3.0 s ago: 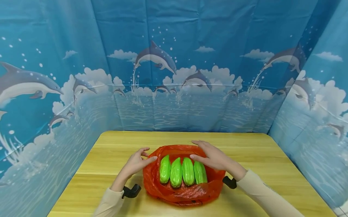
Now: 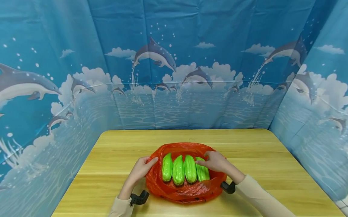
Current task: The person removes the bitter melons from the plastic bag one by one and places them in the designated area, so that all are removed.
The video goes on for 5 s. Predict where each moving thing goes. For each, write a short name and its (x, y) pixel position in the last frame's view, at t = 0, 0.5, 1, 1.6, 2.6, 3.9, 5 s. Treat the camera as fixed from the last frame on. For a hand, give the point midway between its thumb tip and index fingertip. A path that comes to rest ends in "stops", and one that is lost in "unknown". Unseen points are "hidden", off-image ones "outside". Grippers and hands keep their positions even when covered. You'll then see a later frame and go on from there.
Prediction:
right hand: (205, 160) (206, 162) (205, 161) (206, 167) (205, 167) (206, 167) (206, 164)

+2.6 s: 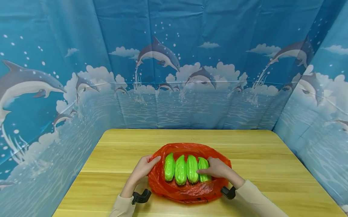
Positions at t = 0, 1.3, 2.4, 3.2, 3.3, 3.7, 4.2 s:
right hand: (208, 168) (208, 168) (208, 164) (207, 162) (207, 161) (206, 161) (206, 158)

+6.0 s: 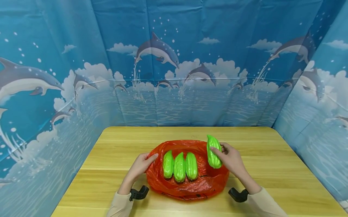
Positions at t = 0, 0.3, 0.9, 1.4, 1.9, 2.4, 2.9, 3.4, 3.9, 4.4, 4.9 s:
green bitter melon: (214, 152) (217, 151) (223, 150) (229, 149) (235, 150) (240, 151) (241, 154) (241, 157) (241, 161) (241, 164) (241, 166)
right hand: (219, 145) (222, 145) (229, 143) (235, 143) (241, 143) (246, 144) (246, 148) (247, 152) (247, 155) (246, 157) (246, 159)

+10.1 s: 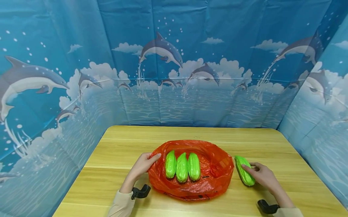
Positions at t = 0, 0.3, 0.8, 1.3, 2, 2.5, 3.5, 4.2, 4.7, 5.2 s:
right hand: (252, 165) (252, 165) (252, 166) (251, 163) (253, 159) (249, 152) (229, 146) (217, 148) (209, 152) (203, 157)

